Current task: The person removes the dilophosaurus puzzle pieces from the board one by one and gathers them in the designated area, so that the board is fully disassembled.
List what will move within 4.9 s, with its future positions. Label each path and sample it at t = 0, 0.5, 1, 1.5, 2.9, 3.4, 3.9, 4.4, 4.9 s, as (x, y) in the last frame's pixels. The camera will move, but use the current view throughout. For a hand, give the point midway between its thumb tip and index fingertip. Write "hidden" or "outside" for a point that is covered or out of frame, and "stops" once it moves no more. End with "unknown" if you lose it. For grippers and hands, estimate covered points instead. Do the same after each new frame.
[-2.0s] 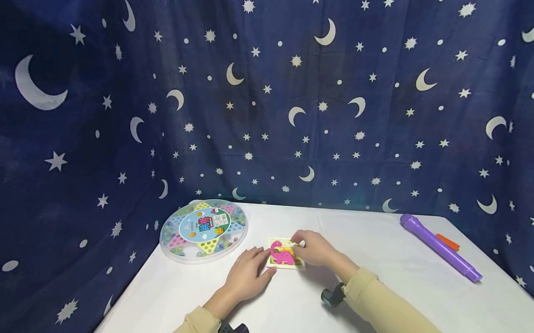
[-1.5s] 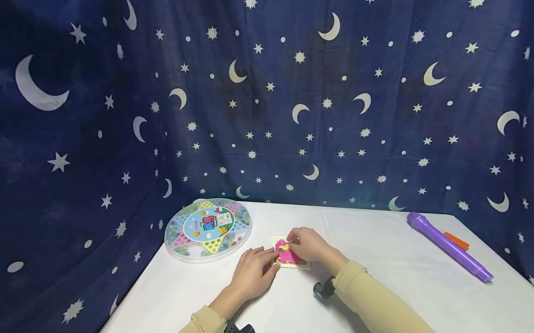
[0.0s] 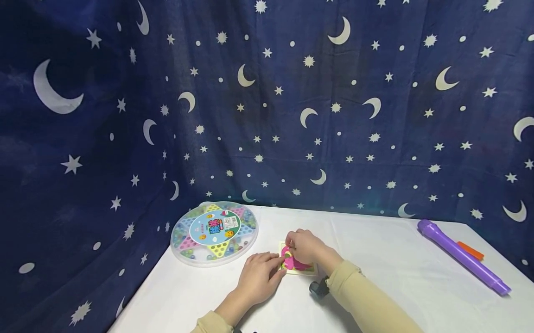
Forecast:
pink dinosaur head puzzle piece: (286, 250) (287, 248) (286, 249) (288, 249) (312, 239) (323, 238) stops
right hand: (291, 251) (291, 249) (290, 249) (292, 248) (314, 239) (325, 235) (330, 238) stops

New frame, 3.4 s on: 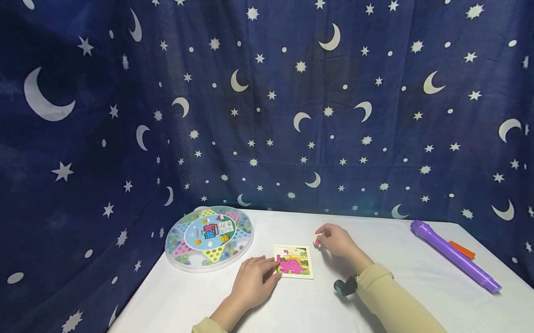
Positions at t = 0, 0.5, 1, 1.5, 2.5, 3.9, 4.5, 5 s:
right hand: (320, 238) (325, 240) (327, 243) (324, 241) (291, 252) stops

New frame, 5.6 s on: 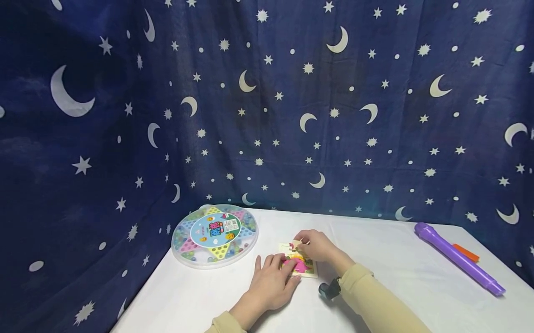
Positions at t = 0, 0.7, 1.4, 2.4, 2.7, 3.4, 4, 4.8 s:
pale puzzle piece with pink spot: (296, 246) (340, 240) (345, 243) stops
pale corner puzzle piece with green leaves: hidden (306, 251) (306, 251) (306, 251) (304, 250) (304, 251) (306, 249) (349, 241)
right hand: (299, 247) (345, 243) (352, 245) (309, 248) (307, 251) (307, 252) (307, 248) (352, 242)

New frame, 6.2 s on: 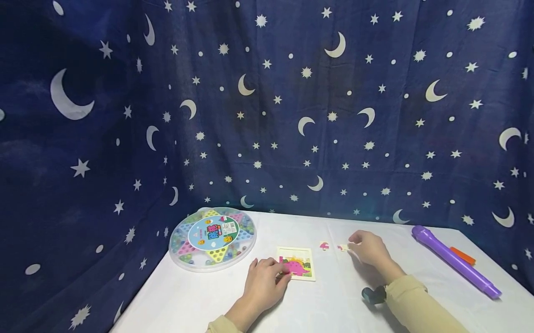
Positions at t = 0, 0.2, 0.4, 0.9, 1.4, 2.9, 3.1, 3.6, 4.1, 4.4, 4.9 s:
pink dinosaur neck puzzle piece: (284, 260) (284, 260) (284, 260) (284, 260) (285, 260) (307, 248) (321, 253) (326, 258) hidden hidden hidden
right hand: (353, 246) (337, 244) (317, 248) (296, 257) (287, 262) (309, 250) (323, 252) (330, 259) (322, 257) (309, 259) (302, 261)

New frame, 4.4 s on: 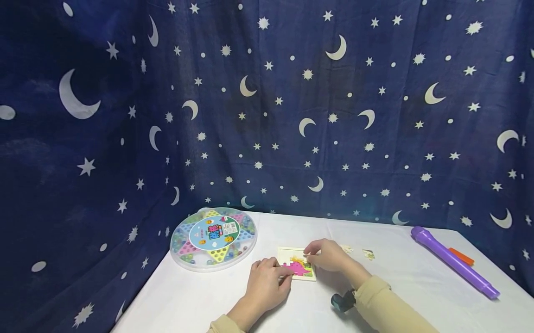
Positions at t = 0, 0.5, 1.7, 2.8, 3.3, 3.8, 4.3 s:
pink and yellow dinosaur back puzzle piece: (296, 262) (297, 262) (296, 261) (324, 256) (344, 263) (348, 266) hidden
right hand: (309, 259) (302, 261) (303, 262) (324, 253) (348, 261) (349, 262) (322, 260)

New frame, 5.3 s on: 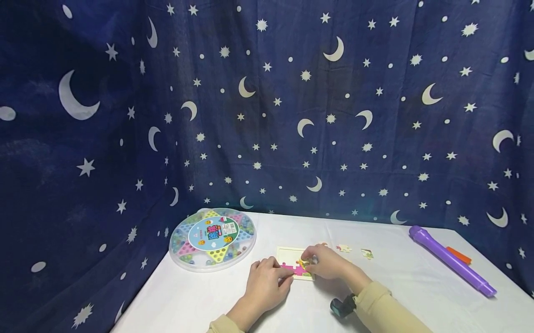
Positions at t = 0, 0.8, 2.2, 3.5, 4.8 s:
yellow and green puzzle piece: (305, 262) (305, 260) (326, 254) hidden (369, 270)
left hand: (296, 278) (296, 278) (306, 287) (287, 272) (287, 273)
right hand: (306, 267) (306, 265) (331, 255) (345, 263) (291, 271)

